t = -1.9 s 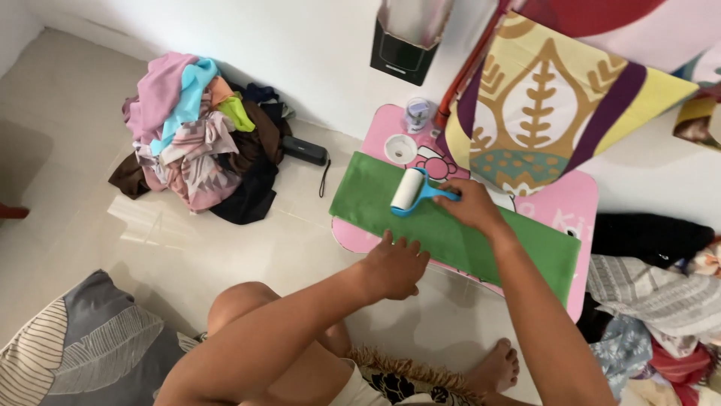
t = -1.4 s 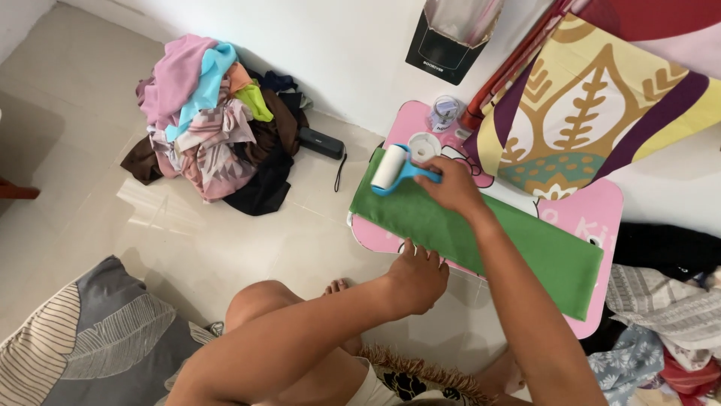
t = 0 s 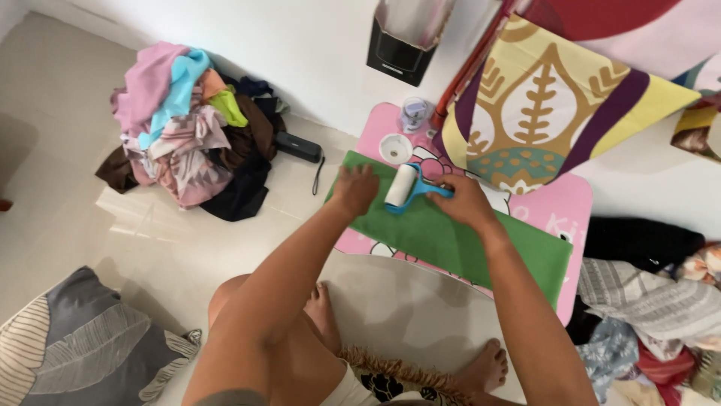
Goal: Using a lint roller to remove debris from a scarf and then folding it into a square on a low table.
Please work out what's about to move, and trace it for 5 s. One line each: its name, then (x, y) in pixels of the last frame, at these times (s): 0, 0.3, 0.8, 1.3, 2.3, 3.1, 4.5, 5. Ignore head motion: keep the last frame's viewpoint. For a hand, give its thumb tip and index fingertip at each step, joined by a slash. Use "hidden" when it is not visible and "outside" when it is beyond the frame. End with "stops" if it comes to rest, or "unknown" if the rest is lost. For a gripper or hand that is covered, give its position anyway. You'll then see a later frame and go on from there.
blue lint roller: (416, 188) (481, 219) (508, 234) (529, 269) (594, 294) (440, 215) (380, 215) (360, 201)
left hand: (359, 196)/(368, 182) (344, 214)/(360, 185) (342, 217)/(357, 182) (341, 219)/(355, 184) (367, 212)/(369, 181) (488, 260)/(473, 240) (441, 236)/(459, 211) (489, 256)/(481, 217)
right hand: (430, 197)/(432, 187) (500, 229)/(502, 217) (529, 248)/(531, 237) (548, 281)/(549, 270) (621, 314)/(617, 303) (457, 232)/(451, 215) (402, 229)/(394, 213) (384, 218)/(374, 201)

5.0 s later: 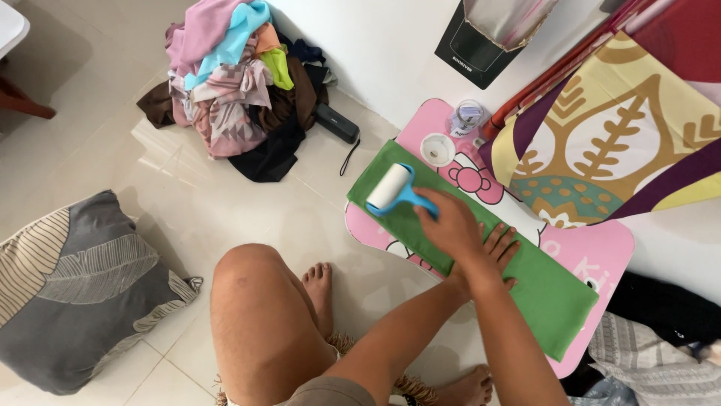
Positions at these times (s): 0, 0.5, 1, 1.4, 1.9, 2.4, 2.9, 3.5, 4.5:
blue lint roller: (402, 193) (408, 215) (414, 186) (520, 199) (506, 229) (577, 293) (488, 254) (560, 305) (576, 301)
left hand: (514, 284)/(517, 242) (513, 280)/(519, 243) (517, 279)/(522, 240) (451, 207)/(457, 181) (430, 196)/(429, 168) (426, 197)/(425, 168) stops
right hand: (422, 216)/(417, 197) (426, 233)/(419, 217) (432, 207)/(429, 184) (531, 219)/(540, 203) (524, 245)/(525, 231) (596, 313)/(601, 300) (503, 273)/(504, 257) (579, 327)/(580, 311) (593, 320)/(598, 309)

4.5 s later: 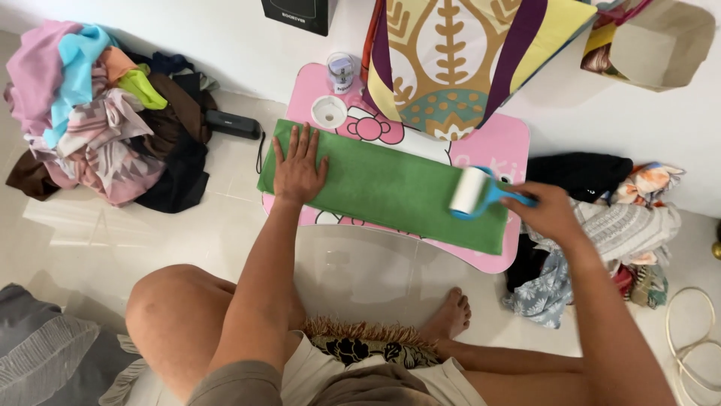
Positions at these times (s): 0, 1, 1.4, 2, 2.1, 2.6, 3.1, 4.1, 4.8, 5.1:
blue lint roller: (487, 193) (504, 190) (481, 204) (426, 169) (400, 165) (518, 201) (472, 212) (534, 195) (373, 165) (308, 146)
left hand: (326, 158)/(314, 130) (323, 160)/(312, 132) (322, 160)/(311, 133) (316, 162)/(306, 135) (315, 161)/(305, 134) (313, 161)/(303, 134) (311, 160)/(300, 132) (458, 210)/(449, 176) (472, 221)/(464, 206) (481, 223)/(477, 184)
right hand: (503, 203)/(507, 192) (521, 201)/(521, 190) (499, 212)/(499, 202) (445, 179)/(444, 167) (418, 174)/(418, 162) (532, 209)/(535, 201) (489, 221)/(490, 210) (552, 213)/(556, 201) (391, 173)/(390, 161) (323, 154)/(323, 145)

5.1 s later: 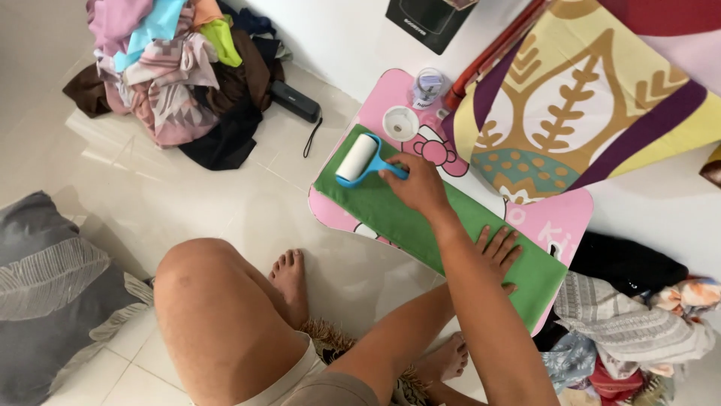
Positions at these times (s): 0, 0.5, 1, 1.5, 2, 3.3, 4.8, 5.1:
blue lint roller: (371, 161) (424, 225) (388, 167) (433, 182) (512, 249) (466, 216) (532, 260) (498, 230)
right hand: (383, 175)/(386, 165) (440, 238)/(442, 225) (403, 185)/(408, 172) (446, 196)/(450, 186) (531, 267)/(535, 256) (483, 232)/(487, 219) (550, 281)/(556, 271) (514, 246)/(519, 235)

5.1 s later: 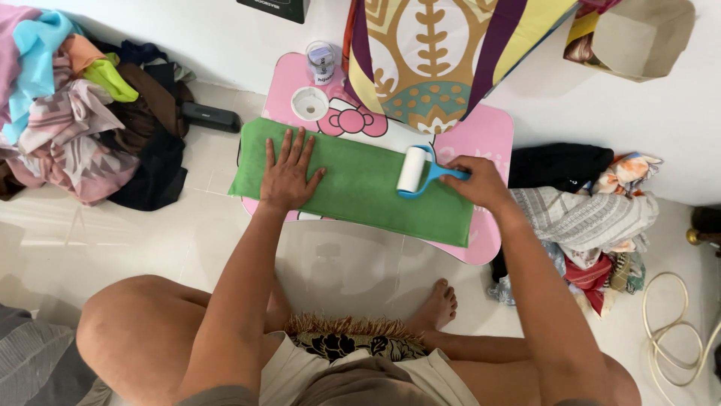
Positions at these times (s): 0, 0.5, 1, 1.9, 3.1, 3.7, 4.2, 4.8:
blue lint roller: (429, 170) (498, 194) (447, 211) (674, 59) (604, 89) stops
green scarf: (353, 180) (353, 180) (353, 180) (353, 180) (353, 180) (353, 180) (363, 194) (360, 187)
left hand: (325, 171)/(312, 139) (325, 170)/(311, 139) (323, 169)/(310, 137) (321, 176)/(308, 141) (322, 174)/(310, 143) (277, 145)/(240, 120) (253, 149)/(245, 151) (241, 143)/(241, 151)
right hand: (444, 180)/(446, 168) (514, 204)/(518, 193) (462, 221)/(463, 209) (669, 110)/(681, 86) (417, 198)/(439, 179) (428, 206)/(449, 184) (430, 205)/(449, 186) (374, 197)/(384, 172)

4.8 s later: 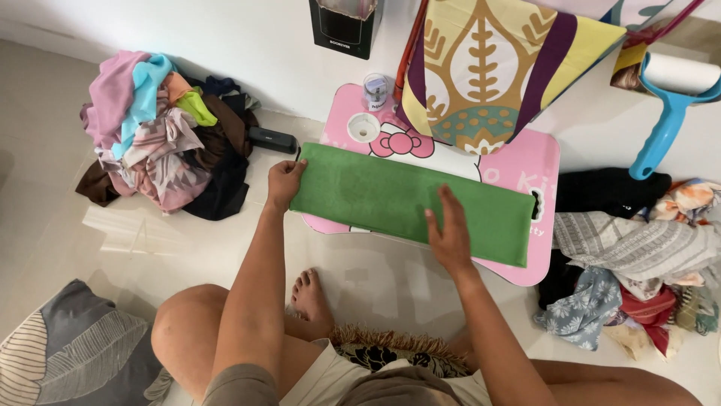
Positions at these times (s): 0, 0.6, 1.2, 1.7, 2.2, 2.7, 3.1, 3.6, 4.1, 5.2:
green scarf: (412, 203) (425, 205) (452, 208) (469, 214) (469, 215) (472, 214) (472, 214) (472, 214) (472, 214) (468, 206)
left hand: (304, 162)/(303, 169) (371, 159)/(366, 158) (405, 181)/(410, 151) (402, 195)/(409, 175) (416, 194)/(420, 176) (422, 206)/(418, 184) (421, 204)/(406, 188) (410, 208)/(407, 191) (434, 210)/(426, 181) (424, 175)/(437, 168)
right hand: (428, 211)/(437, 188) (371, 150)/(363, 149) (471, 179)/(467, 175) (520, 203)/(518, 203) (522, 209)/(523, 204) (517, 219)/(537, 196) (516, 222)/(543, 188) (511, 224)/(528, 192) (510, 227)/(527, 193) (513, 212)/(524, 165)

